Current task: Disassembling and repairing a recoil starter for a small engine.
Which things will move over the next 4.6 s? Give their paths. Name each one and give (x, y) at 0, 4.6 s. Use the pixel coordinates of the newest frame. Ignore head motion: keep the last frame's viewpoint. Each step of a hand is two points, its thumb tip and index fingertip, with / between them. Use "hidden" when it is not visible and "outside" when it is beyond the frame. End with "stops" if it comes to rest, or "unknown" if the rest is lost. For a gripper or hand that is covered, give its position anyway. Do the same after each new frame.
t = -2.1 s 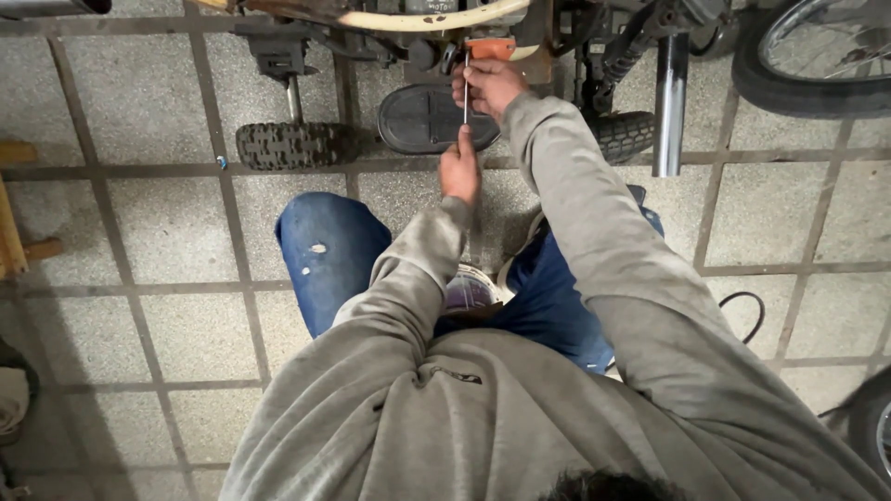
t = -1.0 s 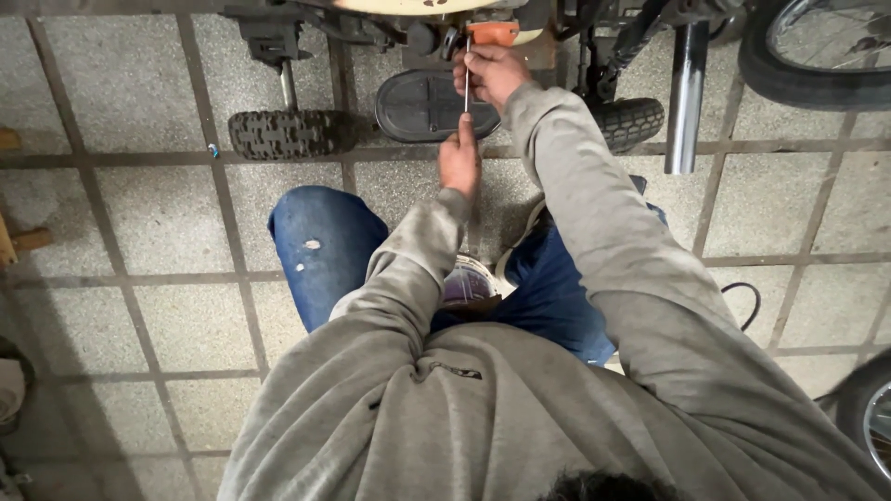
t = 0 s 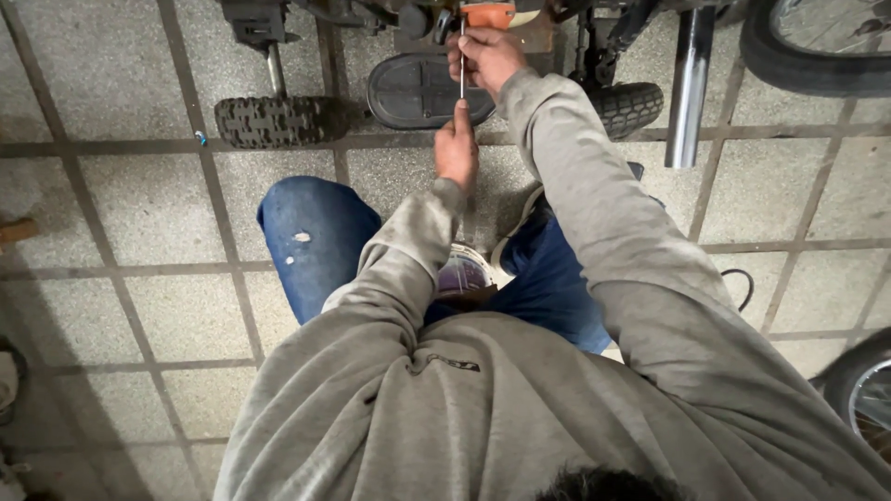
yellow-handled screwdriver: (462, 88) (492, 101)
left hand: (460, 102)/(475, 138) outside
right hand: (463, 39)/(452, 41) (494, 115)/(482, 154)

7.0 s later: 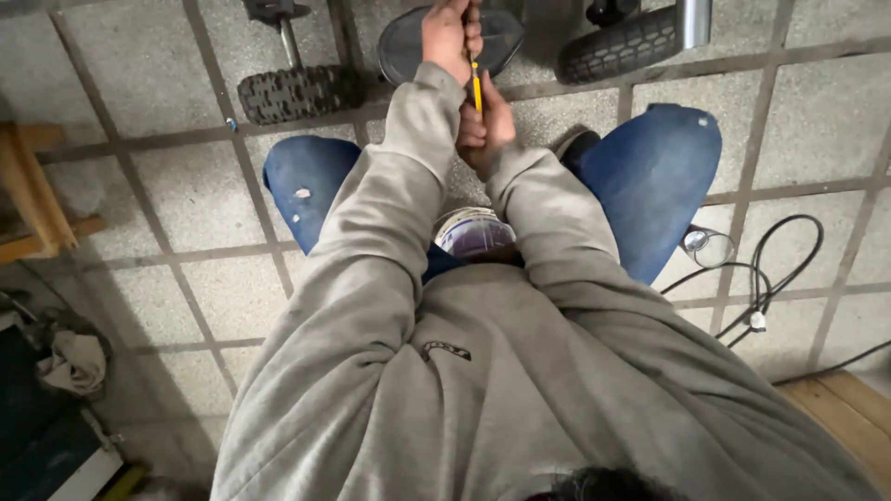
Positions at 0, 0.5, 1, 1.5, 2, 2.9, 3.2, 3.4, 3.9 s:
right hand: (490, 76)/(476, 93) (492, 78)/(485, 94) (478, 90)/(490, 97) (490, 87)/(479, 98) (498, 81)/(477, 99) (490, 81)/(480, 92) (481, 85)/(498, 85) (497, 79)/(480, 92) (475, 94)/(481, 91)

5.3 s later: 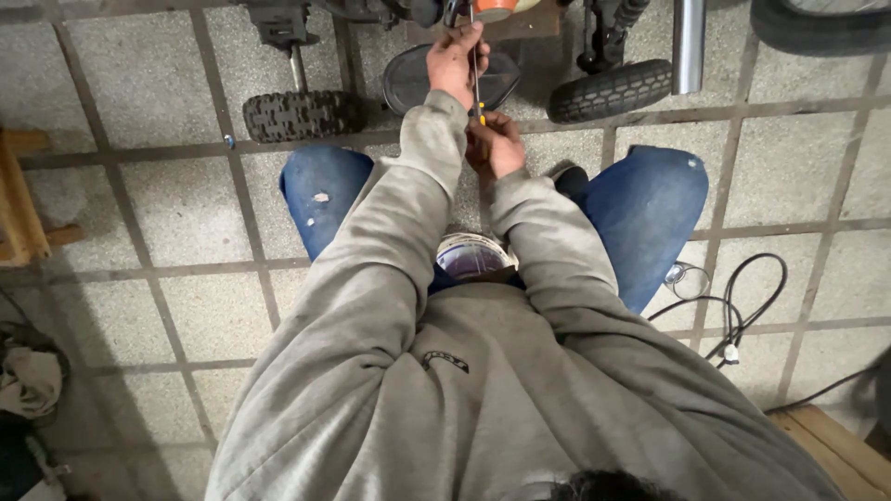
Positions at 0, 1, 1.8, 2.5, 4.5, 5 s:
yellow-handled screwdriver: (477, 95) (491, 84) (505, 83) (499, 87) (506, 57) (509, 74)
left hand: (476, 24)/(472, 28) (497, 31)/(492, 39) (508, 22)/(508, 18) (504, 23)/(504, 26) unknown
right hand: (477, 120)/(483, 116) (487, 113)/(480, 114) (501, 106)/(498, 99) (501, 105)/(495, 99) (517, 76)/(509, 120) (511, 89)/(497, 125)

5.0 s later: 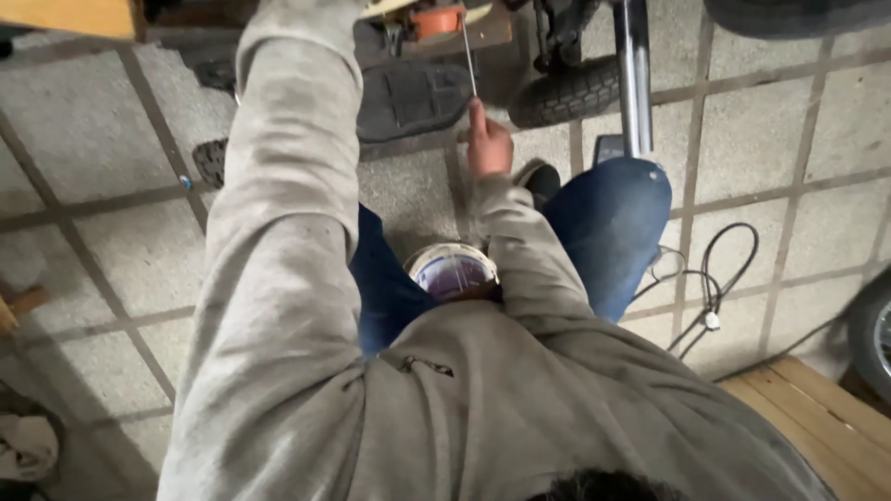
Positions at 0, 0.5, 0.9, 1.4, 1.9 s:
right hand: (477, 102)/(467, 137) (477, 104)/(466, 112) (463, 110)/(486, 102) (481, 103)/(466, 101) (458, 116)/(473, 97)

